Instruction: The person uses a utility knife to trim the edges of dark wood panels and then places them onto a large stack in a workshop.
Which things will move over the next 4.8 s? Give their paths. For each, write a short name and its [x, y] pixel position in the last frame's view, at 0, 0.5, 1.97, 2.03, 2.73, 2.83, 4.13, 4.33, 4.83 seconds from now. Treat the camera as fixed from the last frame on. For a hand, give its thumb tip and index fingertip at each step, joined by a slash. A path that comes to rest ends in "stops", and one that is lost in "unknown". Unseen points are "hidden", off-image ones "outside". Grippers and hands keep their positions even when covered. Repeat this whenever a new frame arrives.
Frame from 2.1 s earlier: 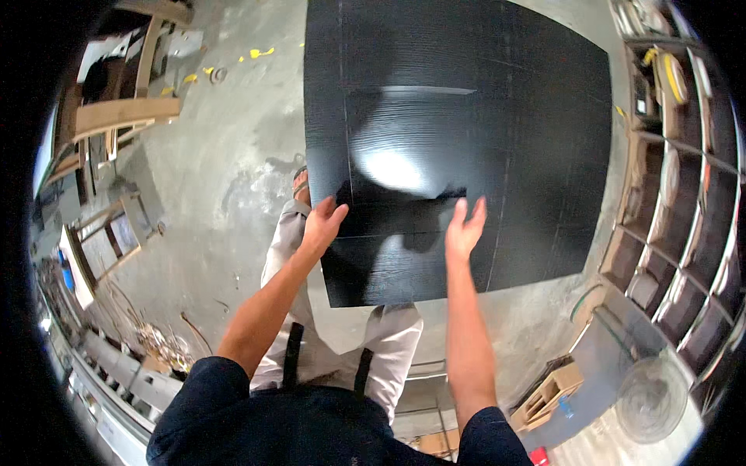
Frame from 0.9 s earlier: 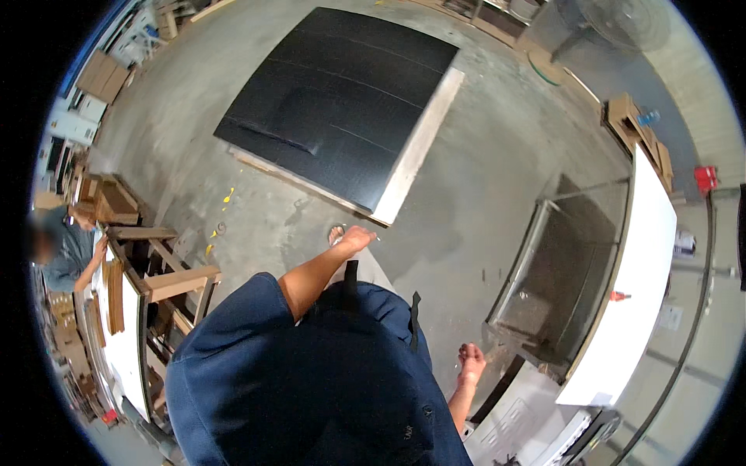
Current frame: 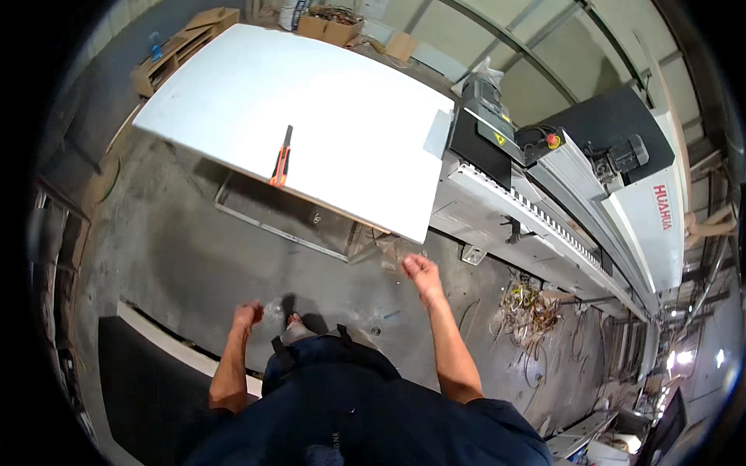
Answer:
black wood-grain panel: [480, 147] [485, 150] [409, 142] [408, 142] [414, 148] [405, 156] [448, 137] [449, 145] [449, 145]
black wood-grain panel: hidden hidden [560, 143] [560, 143] [560, 143] [560, 143] [560, 143] [541, 135] [482, 113]
left hand: [257, 300]/[261, 308] [335, 233]/[337, 235] [366, 177]/[363, 155] [366, 178]/[363, 156] [356, 157]/[361, 144] [356, 160]/[352, 144] [447, 159]/[438, 158] [458, 152]/[450, 152] [377, 136]/[379, 137]
right hand: [408, 259]/[405, 259] [459, 154]/[444, 156] [406, 219]/[420, 212] [407, 219]/[421, 212] [374, 234]/[380, 221] [390, 219]/[402, 204] [412, 214]/[425, 207] stops

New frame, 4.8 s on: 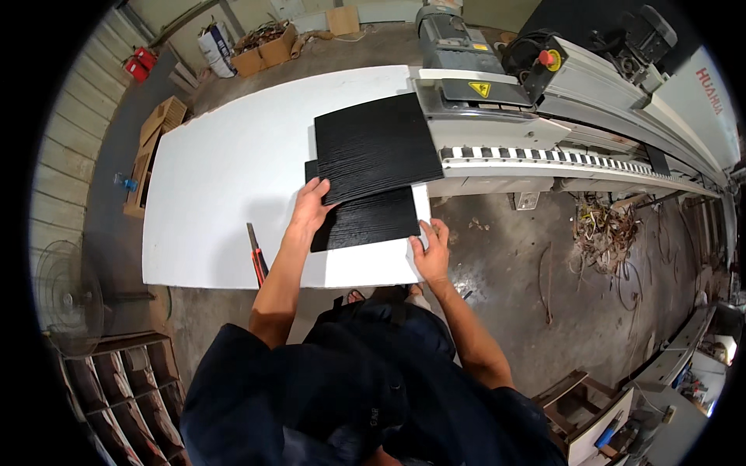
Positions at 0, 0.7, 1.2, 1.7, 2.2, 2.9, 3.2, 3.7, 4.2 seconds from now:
black wood-grain panel: [375, 147] [331, 204] [344, 201] [353, 196] [350, 198] [352, 200] [354, 199] [354, 200] hidden
black wood-grain panel: hidden hidden [518, 126] [518, 126] [518, 126] [518, 126] [518, 126] [477, 123] [337, 207]
left hand: [327, 180]/[333, 175] [327, 251]/[315, 218] [326, 250]/[319, 221] [325, 247]/[319, 218] [324, 253]/[315, 224] [327, 262]/[312, 234] [393, 189]/[385, 176] [419, 140]/[419, 142] [308, 228]/[314, 221]

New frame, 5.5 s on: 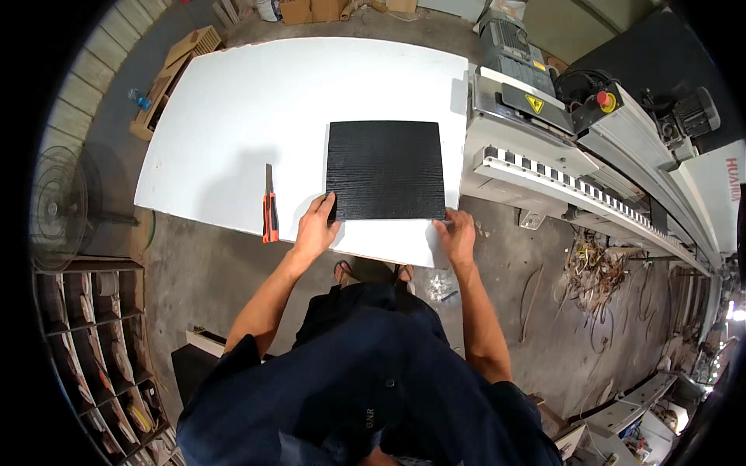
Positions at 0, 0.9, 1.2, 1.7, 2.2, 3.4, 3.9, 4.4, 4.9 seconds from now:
black wood-grain panel: hidden [688, 241] [688, 241] [688, 241] [688, 241] [576, 147] [482, 182] [450, 181] [430, 175]
left hand: [337, 223]/[330, 193] [323, 203]/[316, 184] [320, 198]/[314, 179] [319, 193]/[314, 178] [351, 164]/[345, 141] [432, 123]/[435, 122] [325, 174]/[333, 169] [330, 222]/[326, 180] [328, 221]/[320, 189]
right hand: [434, 223]/[445, 211] [429, 207]/[432, 205] [431, 208]/[434, 206] [431, 208]/[434, 205] [430, 209]/[434, 207] [430, 212]/[435, 211] [430, 212]/[448, 198] [417, 216]/[443, 195] [419, 222]/[435, 197]

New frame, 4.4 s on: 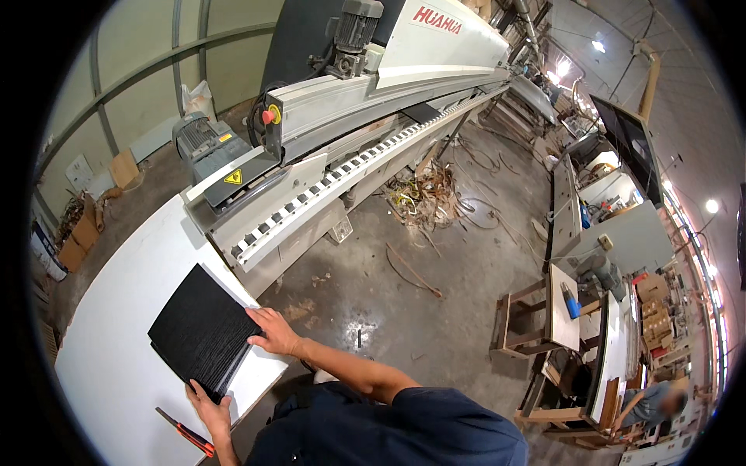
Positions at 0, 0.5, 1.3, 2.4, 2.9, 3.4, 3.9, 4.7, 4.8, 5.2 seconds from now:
black wood-grain panel: [203, 330] [200, 332] [198, 334] [194, 344] [202, 337] [221, 338] [221, 338] hidden hidden hidden
black wood-grain panel: [421, 113] [421, 113] [421, 113] [421, 113] [421, 113] [290, 186] [258, 215] [181, 368] [180, 363] [198, 349]
left hand: [224, 401]/[189, 380] [221, 402]/[194, 390] [220, 404]/[199, 395] [211, 396]/[192, 394] [189, 363]/[171, 354] [216, 234]/[217, 245] [192, 263]/[196, 260] [197, 391]/[198, 386] [188, 386]/[182, 385] [187, 367]/[186, 364]
right hand: [252, 340]/[248, 309] [260, 340]/[248, 314] [262, 335]/[249, 313] [258, 326]/[260, 315] [255, 335]/[257, 321] [252, 330]/[253, 323] [255, 327]/[256, 322] [244, 305]/[247, 303] [241, 305]/[245, 303] [238, 315]/[242, 308]

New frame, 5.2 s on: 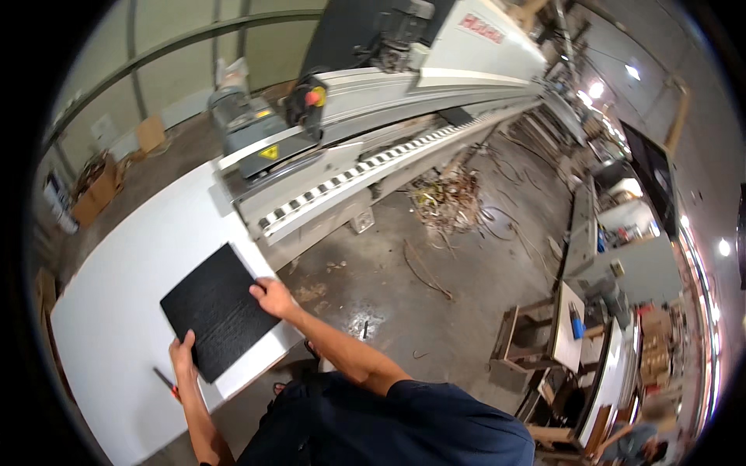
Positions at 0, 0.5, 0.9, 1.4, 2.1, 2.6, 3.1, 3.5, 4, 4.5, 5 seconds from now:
black wood-grain panel: [221, 311] [284, 330] [286, 330] [228, 304] [216, 320] [216, 319] [222, 323] [258, 307] [252, 414] outside outside
left hand: [191, 334]/[190, 331] [244, 338]/[242, 330] [244, 309]/[245, 303] [190, 327]/[176, 302] [178, 354]/[168, 339] [178, 353]/[161, 334] [184, 358]/[172, 337] [207, 353]/[182, 334] outside outside outside
right hand: [252, 289]/[257, 283] [317, 306]/[323, 317] [320, 310]/[325, 316] [277, 307]/[276, 274] [263, 319]/[275, 279] [266, 318]/[275, 281] [272, 325]/[276, 284] [298, 303]/[296, 281] [240, 355]/[230, 358] outside outside

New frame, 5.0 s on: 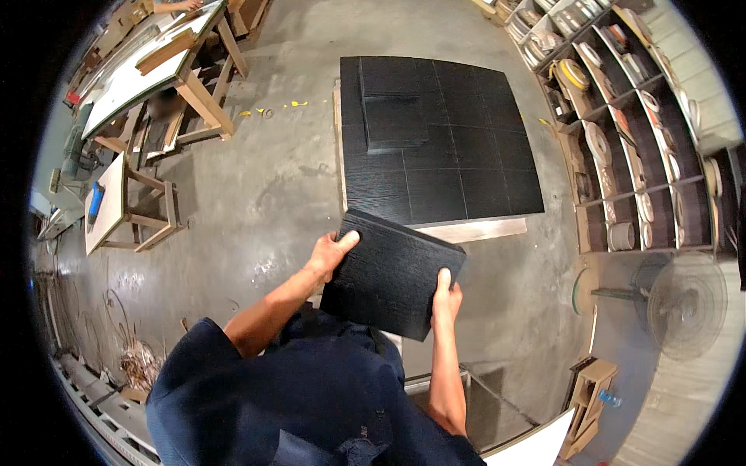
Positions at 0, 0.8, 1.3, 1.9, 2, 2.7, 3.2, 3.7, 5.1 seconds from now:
black wood-grain panel: [392, 275] [394, 162] [391, 137] [390, 134] [391, 134] [392, 134] [395, 124] [392, 199] [382, 184]
left hand: [355, 235]/[351, 239] [364, 143]/[354, 159] [364, 126]/[358, 140] [369, 123]/[362, 137] [370, 123]/[363, 137] [371, 125]/[360, 134] [367, 119]/[358, 122] [362, 194]/[355, 204] [351, 174]/[345, 182]
right hand: [444, 271]/[443, 277] [421, 143]/[433, 155] [417, 120]/[424, 132] [419, 122]/[424, 131] [419, 122]/[425, 132] [421, 120]/[428, 124] [427, 119]/[433, 120] [418, 190]/[427, 190] [413, 186]/[426, 183]

